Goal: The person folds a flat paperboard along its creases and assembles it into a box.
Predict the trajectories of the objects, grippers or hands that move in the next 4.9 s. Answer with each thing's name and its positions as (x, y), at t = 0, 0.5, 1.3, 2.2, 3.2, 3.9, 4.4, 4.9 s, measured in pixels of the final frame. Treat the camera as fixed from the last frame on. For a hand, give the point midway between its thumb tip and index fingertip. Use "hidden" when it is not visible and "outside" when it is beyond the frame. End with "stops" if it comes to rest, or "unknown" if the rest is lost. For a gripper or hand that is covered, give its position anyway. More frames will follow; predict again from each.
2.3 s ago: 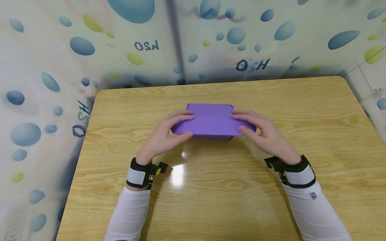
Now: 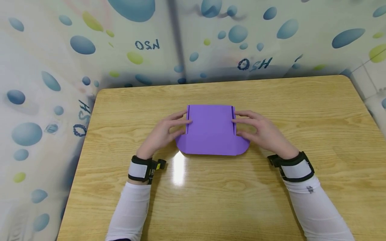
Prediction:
purple cardboard box: (212, 129) (213, 136) (214, 137) (213, 148) (215, 140) (215, 123) stops
left hand: (193, 127) (196, 134) (196, 135) (203, 141) (200, 140) (196, 118) (187, 104) (181, 101)
right hand: (240, 128) (241, 136) (241, 135) (231, 145) (235, 140) (240, 119) (242, 110) (253, 105)

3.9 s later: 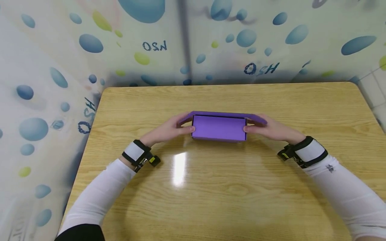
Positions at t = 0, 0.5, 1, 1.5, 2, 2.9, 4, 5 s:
left hand: (201, 120) (192, 106) (187, 103) (192, 109) (191, 110) (196, 114) (195, 111) (195, 116)
right hand: (245, 123) (247, 115) (260, 110) (256, 115) (260, 114) (254, 117) (248, 116) (246, 119)

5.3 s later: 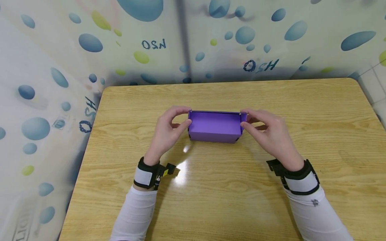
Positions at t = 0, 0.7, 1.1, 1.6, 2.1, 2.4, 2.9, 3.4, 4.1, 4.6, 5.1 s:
left hand: (196, 116) (206, 123) (208, 123) (208, 125) (207, 125) (208, 127) (207, 130) (207, 132) (200, 124) stops
right hand: (246, 118) (236, 125) (234, 125) (234, 126) (234, 128) (233, 129) (233, 131) (234, 134) (240, 124) (240, 128) (243, 127)

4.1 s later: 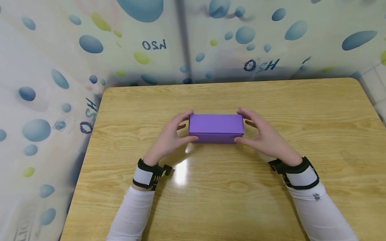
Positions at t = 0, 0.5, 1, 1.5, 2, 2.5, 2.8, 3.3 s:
purple cardboard box: (216, 128) (218, 128) (218, 125) (218, 125) (217, 121) (217, 112) (216, 112) (215, 115)
left hand: (200, 124) (202, 126) (200, 127) (202, 128) (209, 123) (209, 113) (209, 115) (212, 122)
right hand: (241, 125) (240, 129) (244, 127) (242, 128) (235, 123) (232, 114) (233, 116) (230, 123)

